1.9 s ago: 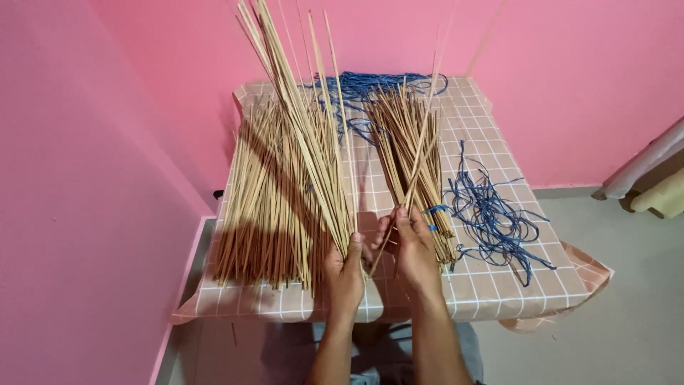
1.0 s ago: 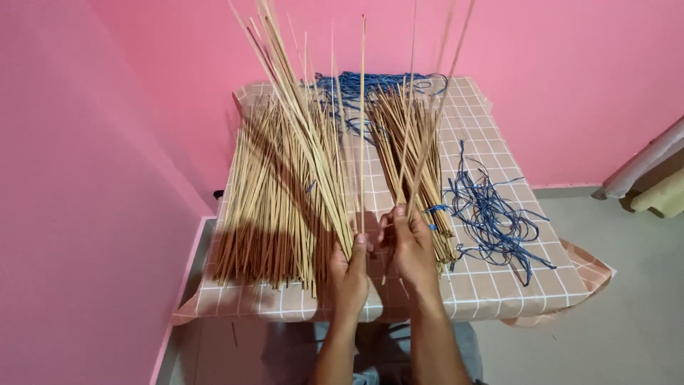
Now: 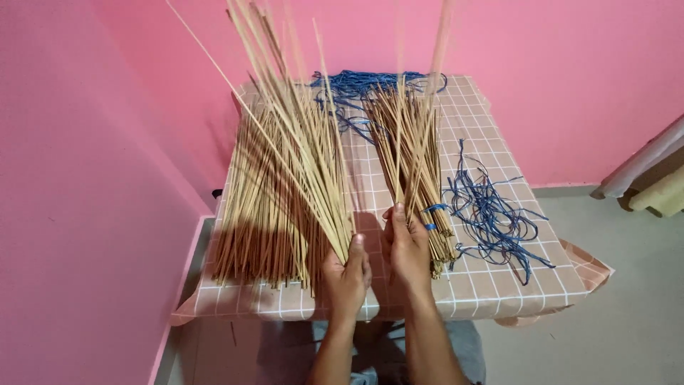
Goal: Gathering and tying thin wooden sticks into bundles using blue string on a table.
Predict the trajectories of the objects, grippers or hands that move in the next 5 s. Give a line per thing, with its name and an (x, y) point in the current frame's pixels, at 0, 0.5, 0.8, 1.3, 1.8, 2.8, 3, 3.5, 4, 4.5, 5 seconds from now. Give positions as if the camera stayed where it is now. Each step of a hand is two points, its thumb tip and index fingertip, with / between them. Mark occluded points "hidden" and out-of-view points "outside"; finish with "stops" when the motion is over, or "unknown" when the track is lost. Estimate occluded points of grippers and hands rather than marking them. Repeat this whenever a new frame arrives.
bundle of thin wooden sticks: (417, 144) (413, 147) (418, 147) (405, 147) (415, 143) (412, 137) (398, 138) (445, 138) (383, 139) (408, 138) (404, 138)
fanned handful of thin wooden sticks: (308, 160) (315, 162) (308, 162) (302, 162) (311, 164) (312, 162) (328, 164) (309, 164) (318, 165) (309, 164) (297, 165)
left hand: (360, 244)/(363, 257) (360, 240)/(367, 244) (358, 242)/(363, 257) (357, 241)/(363, 237) (366, 244)/(365, 266) (366, 244)/(361, 260) (377, 249)/(374, 237) (358, 243)/(368, 249) (365, 243)/(371, 240) (363, 243)/(357, 260) (352, 239)/(363, 248)
right hand: (399, 208)/(382, 225) (390, 214)/(378, 228) (395, 209)/(381, 223) (385, 214)/(374, 227) (400, 211)/(393, 241) (416, 206)/(380, 216) (394, 209)/(385, 207) (408, 209)/(395, 227) (373, 219)/(363, 229) (386, 212)/(377, 210) (387, 212)/(374, 224)

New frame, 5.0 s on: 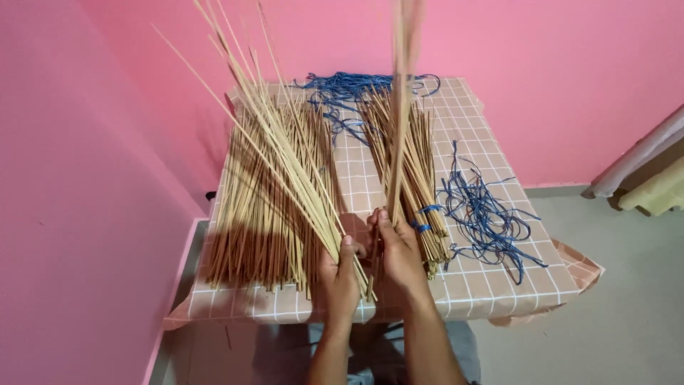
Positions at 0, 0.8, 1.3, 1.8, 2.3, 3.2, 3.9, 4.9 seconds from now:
bundle of thin wooden sticks: (399, 139) (387, 139) (408, 142) (381, 141) (437, 139) (442, 139) (425, 137) (440, 138)
fanned handful of thin wooden sticks: (292, 166) (305, 164) (313, 167) (321, 167) (313, 168) (307, 166) (304, 173) (309, 169)
left hand: (348, 240)/(359, 249) (350, 241)/(357, 248) (357, 244)/(356, 253) (353, 251)/(344, 235) (348, 239)/(367, 258) (346, 239)/(360, 265) (353, 244)/(362, 245) (344, 242)/(353, 242)
right hand: (382, 213)/(370, 225) (372, 216)/(365, 228) (371, 216)/(372, 222) (370, 225)/(368, 228) (402, 207)/(393, 213) (403, 208)/(391, 221) (395, 210)/(383, 219) (402, 206)/(393, 211)

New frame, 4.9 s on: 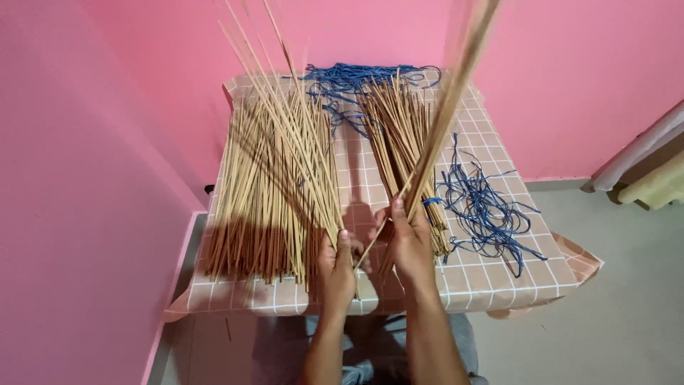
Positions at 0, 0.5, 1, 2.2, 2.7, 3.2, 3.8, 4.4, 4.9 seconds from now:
bundle of thin wooden sticks: (439, 128) (405, 130) (448, 129) (437, 128) (410, 128) (431, 128) (373, 129) (409, 123) (363, 121)
fanned handful of thin wooden sticks: (307, 160) (330, 158) (325, 159) (321, 165) (329, 171) (327, 170) (325, 185) hidden hidden
left hand: (342, 234)/(352, 234) (360, 241)/(361, 240) (348, 236)/(364, 242) (346, 236)/(353, 237) (350, 235)/(352, 223) (353, 237)/(352, 239) (345, 237)/(350, 225) (305, 213)/(284, 207) (405, 187)/(394, 166)
right hand: (400, 197)/(391, 203) (364, 209)/(366, 218) (407, 197)/(393, 207) (395, 199)/(382, 213) (377, 206)/(370, 220) (383, 208)/(375, 216) (359, 216)/(357, 233) (359, 199)/(369, 235) (348, 219)/(350, 241)

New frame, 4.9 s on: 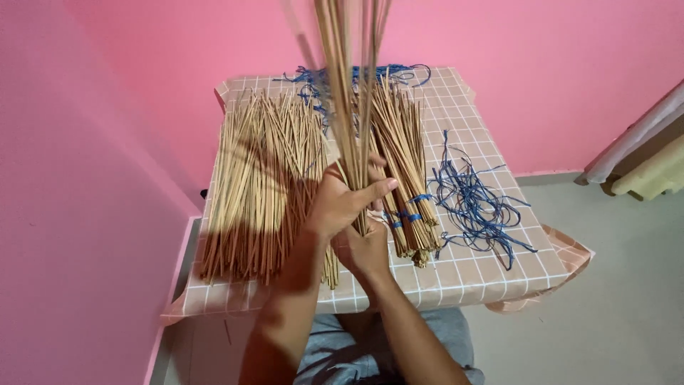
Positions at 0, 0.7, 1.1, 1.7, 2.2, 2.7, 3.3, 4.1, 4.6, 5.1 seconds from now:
bundle of thin wooden sticks: (352, 123) (318, 123) (241, 182) (236, 181) (234, 180) (241, 183) (227, 184) (232, 189) (243, 187) (361, 162)
piece of blue string: hidden hidden hidden (447, 154) (433, 128) (478, 119) (367, 186) (368, 205) (387, 216) (429, 225)
left hand: (394, 187)/(383, 166) (363, 164)/(355, 217) (374, 201)/(378, 192) (352, 194)/(331, 200) (352, 193)/(330, 197) (350, 191)/(361, 137) (330, 198)/(325, 198) (335, 214)/(340, 210) (365, 210)/(365, 208) (449, 204)/(435, 206)
right hand: (340, 220)/(343, 241) (351, 229)/(357, 252) (380, 221)/(392, 224) (444, 143)/(451, 141) (428, 112)/(435, 118) (389, 149)/(389, 145) (396, 195)/(411, 204) (380, 235)/(381, 249) (401, 199)/(411, 222) (452, 244)/(447, 239)

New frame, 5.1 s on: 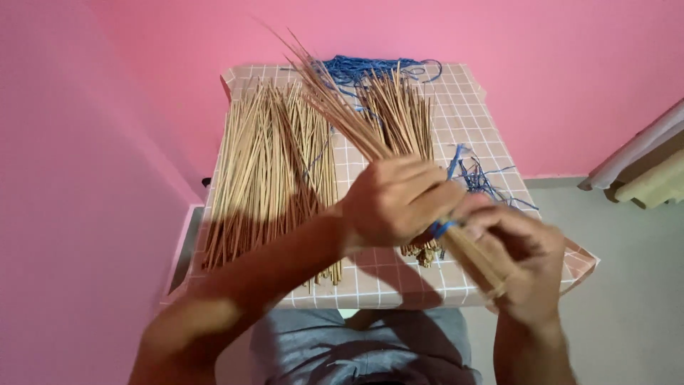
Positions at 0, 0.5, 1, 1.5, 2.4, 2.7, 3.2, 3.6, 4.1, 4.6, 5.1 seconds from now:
bundle of thin wooden sticks: (376, 153) (386, 214) (382, 215) (367, 224) (365, 226) (366, 221) (373, 217) stops
piece of blue string: (445, 221) (407, 219) (393, 238) (378, 258) (381, 273) (379, 272) (387, 270) (394, 269) (377, 269) (380, 273) (384, 282)
left hand: (468, 201)/(451, 201) (393, 245)/(417, 230) (388, 229)/(337, 176) (375, 249)/(370, 244) (381, 283)/(378, 211) (383, 287)/(376, 269) (386, 279)/(388, 264) (384, 280)/(384, 274) (380, 274)/(377, 263) (372, 273)/(366, 269) (382, 278)/(377, 275)
right hand: (467, 242)/(462, 236) (430, 239)/(425, 237) (404, 248)/(401, 239) (395, 271)/(390, 252) (372, 271)/(373, 271) (378, 275)/(373, 261) (384, 273)/(380, 254) (378, 270)/(372, 257) (388, 270)/(384, 250) (375, 287)/(377, 271) (386, 277)/(377, 271)

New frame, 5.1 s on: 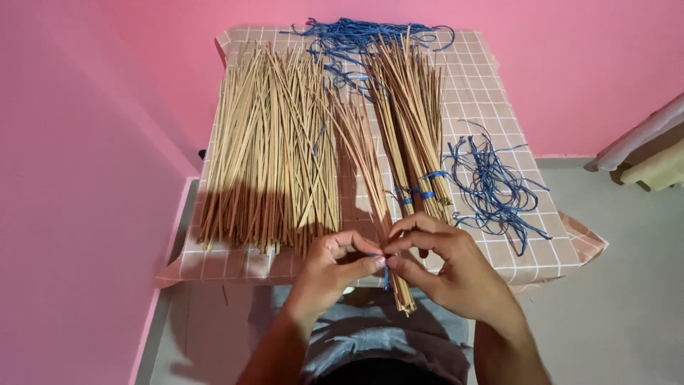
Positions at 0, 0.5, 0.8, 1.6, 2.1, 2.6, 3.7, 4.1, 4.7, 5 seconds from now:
bundle of thin wooden sticks: (375, 198) (375, 198) (367, 200) (361, 197) (360, 198) (363, 195) (475, 225) (539, 171) (412, 139) (412, 139)
piece of blue string: (386, 266) (387, 264) (384, 253) (371, 250) (370, 252) (368, 248) (593, 305) (640, 290) (426, 176) (426, 176)
left hand: (384, 262)/(379, 258) (385, 264)/(385, 258) (381, 252)/(380, 250) (369, 249)/(365, 247) (363, 253)/(362, 249) (357, 247)/(360, 249) (334, 282)/(335, 271) (332, 282)/(334, 272) (331, 285)/(333, 273) (336, 281)/(341, 275)
right hand: (389, 262)/(380, 255) (393, 254)/(386, 258) (391, 256)/(379, 249) (378, 252)/(363, 244) (373, 251)/(364, 251) (392, 236)/(400, 255) (592, 315)/(530, 301) (599, 300)/(570, 269) (446, 167)/(437, 146) (436, 165)/(429, 150)

